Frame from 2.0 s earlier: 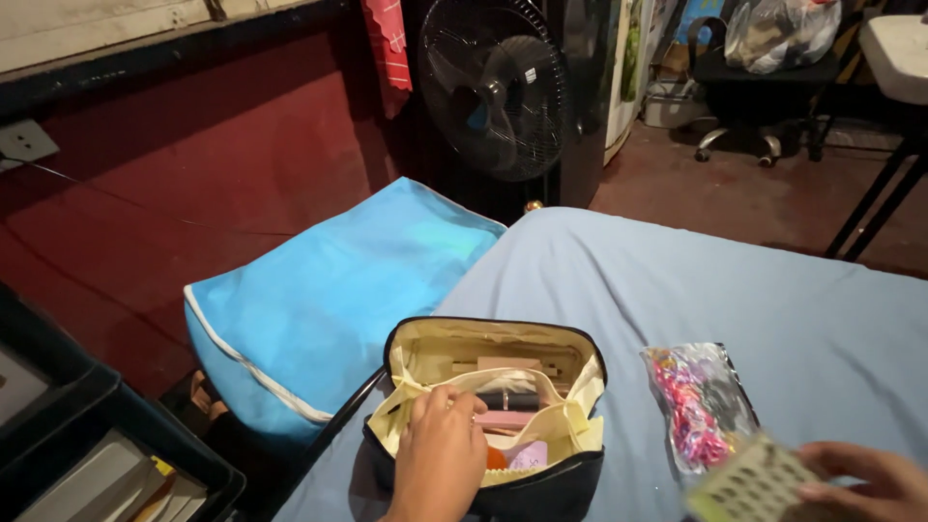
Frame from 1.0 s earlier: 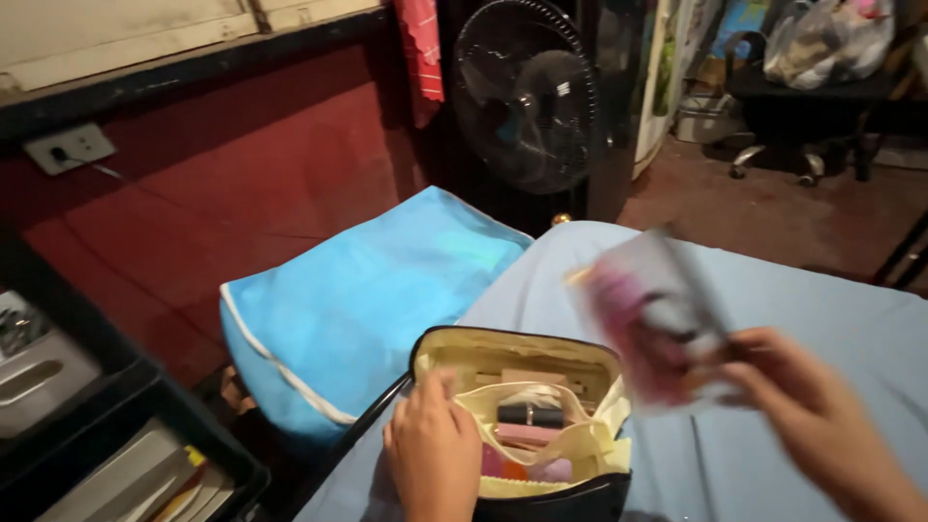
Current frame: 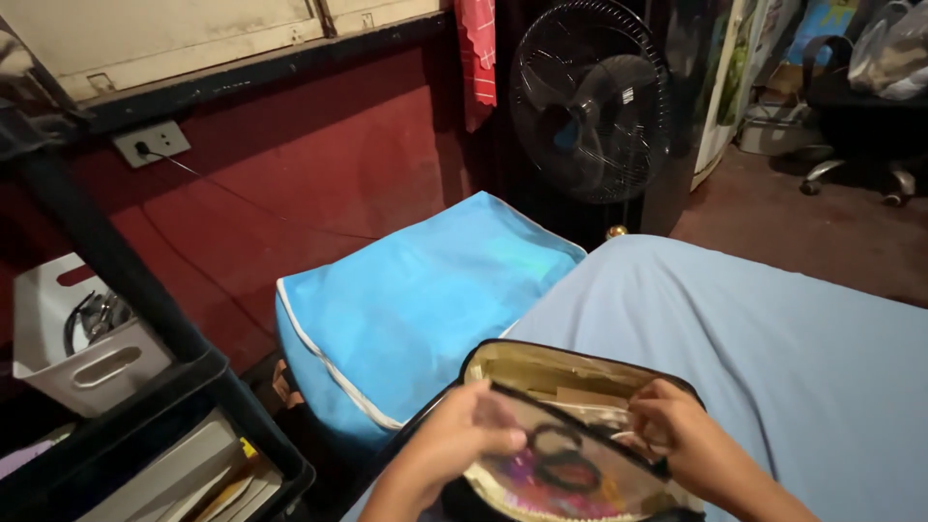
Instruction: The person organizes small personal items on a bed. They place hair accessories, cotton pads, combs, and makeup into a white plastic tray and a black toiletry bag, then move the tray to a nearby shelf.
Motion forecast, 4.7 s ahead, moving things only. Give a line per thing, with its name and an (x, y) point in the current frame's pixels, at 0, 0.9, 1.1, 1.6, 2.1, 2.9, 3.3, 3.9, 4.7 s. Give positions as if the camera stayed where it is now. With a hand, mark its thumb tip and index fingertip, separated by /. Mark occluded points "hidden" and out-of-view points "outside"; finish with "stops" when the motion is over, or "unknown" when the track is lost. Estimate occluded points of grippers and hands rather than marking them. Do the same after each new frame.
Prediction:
black toiletry bag with cream lining: (577, 435) (580, 436) (582, 439) (583, 431) (567, 437) (556, 447) (557, 456) (565, 460) (568, 459)
left hand: (519, 447)/(490, 397) (501, 405)/(492, 392) (498, 411)/(482, 404) (493, 404)/(483, 404) (455, 390)/(451, 395) (449, 422)/(464, 430) (470, 438)/(480, 439) (469, 454)/(468, 457) (453, 429)/(447, 425)
right hand: (649, 438)/(630, 441) (620, 435)/(591, 409) (608, 446)/(589, 405) (503, 397)/(500, 403) (633, 416)/(608, 414) outside/(675, 501) outside/(673, 503) (695, 457)/(691, 473) (671, 474)/(653, 455)

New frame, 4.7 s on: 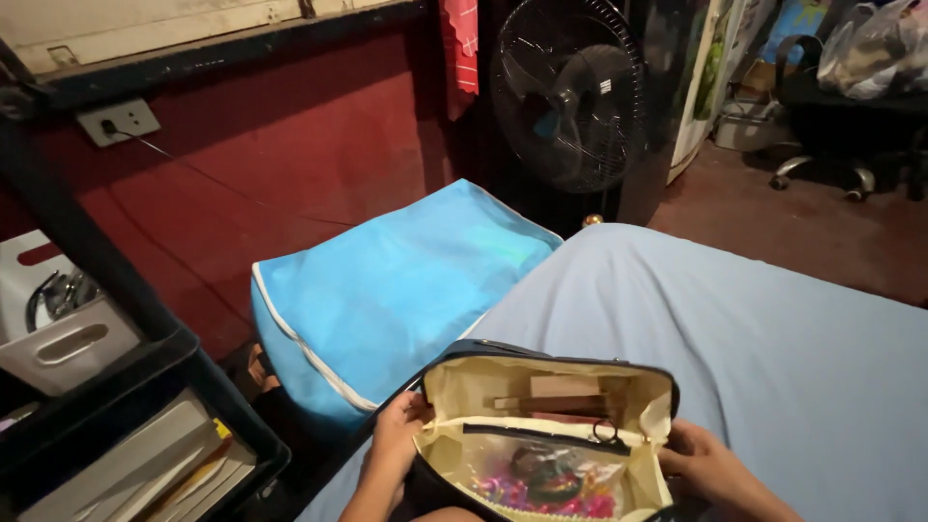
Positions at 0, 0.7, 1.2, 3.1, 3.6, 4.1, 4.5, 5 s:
black toiletry bag with cream lining: (545, 438) (538, 440) (537, 444) (526, 441) (511, 439) (511, 432) (502, 445) (530, 453)
clear zip pouch of hair ties: (542, 470) (547, 459) (491, 443) (548, 443) (548, 443) hidden hidden hidden
left hand: (434, 411)/(429, 408) (570, 521)/(571, 511) (624, 446)/(608, 404) (700, 478)/(698, 484) (678, 456)/(681, 465) (600, 389)/(597, 380) (603, 404)/(592, 413) (485, 400)/(478, 417)
right hand: (642, 449)/(626, 432) (643, 467)/(634, 448) (656, 465)/(646, 467) unknown

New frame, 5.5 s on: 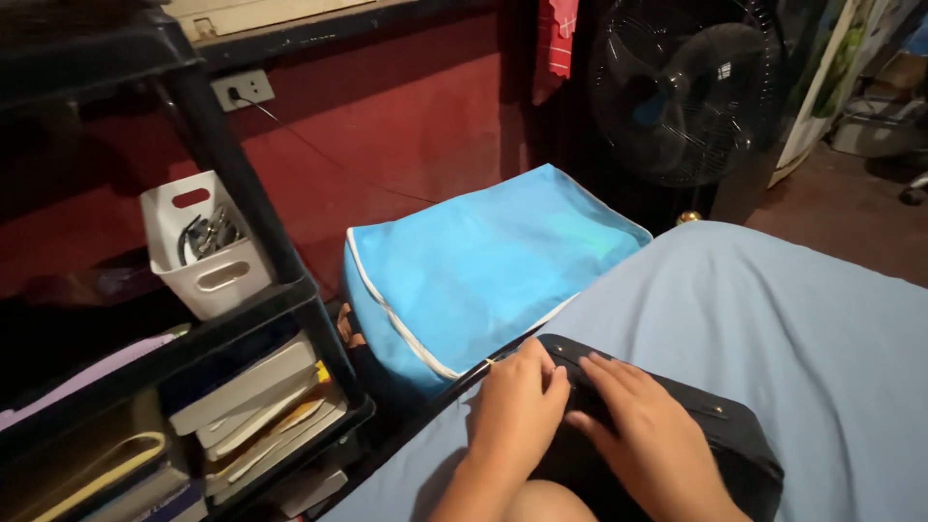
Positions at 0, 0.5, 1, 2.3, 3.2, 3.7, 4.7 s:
black toiletry bag with cream lining: (631, 435) (622, 432) (654, 427) (664, 438) (671, 457) (671, 457) hidden
red mini handbag with patterned scarf: hidden hidden hidden hidden outside (780, 519) outside
left hand: (557, 370)/(545, 384) (476, 362)/(479, 381) (519, 365)/(534, 380) (539, 393)/(538, 369) outside outside/(696, 488) outside
right hand: (574, 421)/(588, 362) (600, 411)/(584, 398) (705, 395)/(663, 383) (648, 463)/(632, 450) outside (908, 416)/(834, 396) unknown

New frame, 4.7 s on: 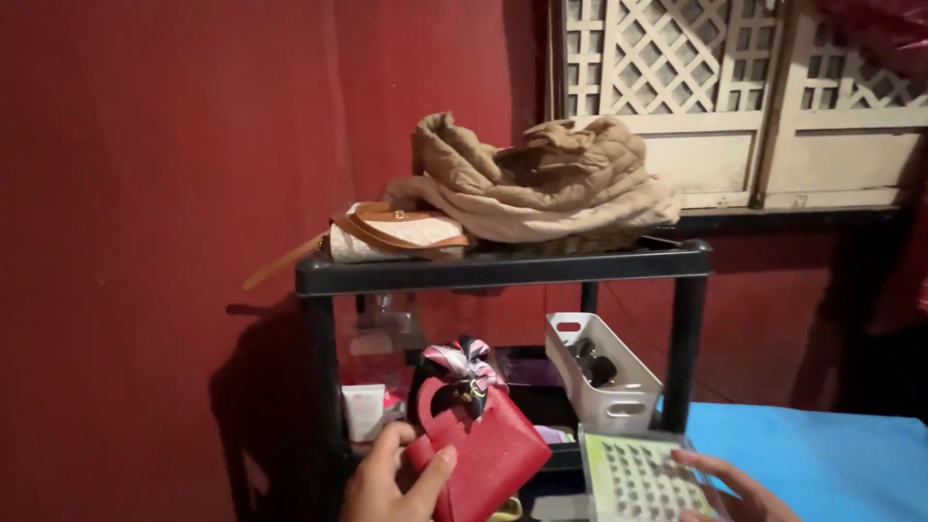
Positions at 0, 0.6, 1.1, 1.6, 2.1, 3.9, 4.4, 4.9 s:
false eyelash pack: hidden (511, 393) (522, 400) (520, 399) (533, 405) stops
red mini handbag with patterned scarf: (476, 447) (402, 423) (405, 422) (400, 433) (400, 433) (466, 394) (484, 434) (507, 486)
lilac comb: (552, 434) (552, 434) (492, 435) (486, 432) (499, 426) (546, 435) stops
left hand: (450, 457)/(426, 456) (379, 427)/(358, 430) (384, 426)/(366, 424) (377, 438)/(358, 437) (377, 438)/(358, 442) (481, 431)/(462, 418) unknown

